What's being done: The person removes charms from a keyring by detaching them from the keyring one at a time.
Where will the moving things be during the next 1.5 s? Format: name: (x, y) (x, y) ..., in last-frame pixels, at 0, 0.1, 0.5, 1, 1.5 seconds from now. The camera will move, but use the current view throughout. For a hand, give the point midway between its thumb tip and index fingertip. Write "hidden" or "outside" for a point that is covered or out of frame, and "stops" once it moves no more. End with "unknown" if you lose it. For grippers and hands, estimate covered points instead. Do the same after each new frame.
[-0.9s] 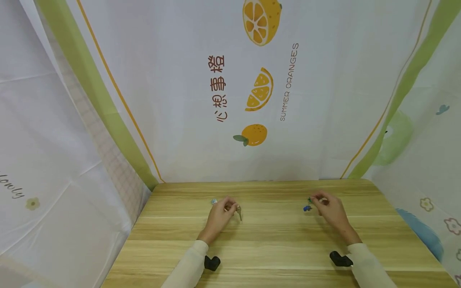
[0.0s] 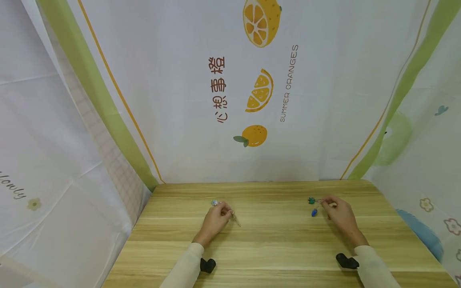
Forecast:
left hand: (229, 212) (229, 213) (228, 215) (223, 215) (219, 213)
right hand: (318, 201) (319, 201) (323, 204) (326, 205) (328, 208)

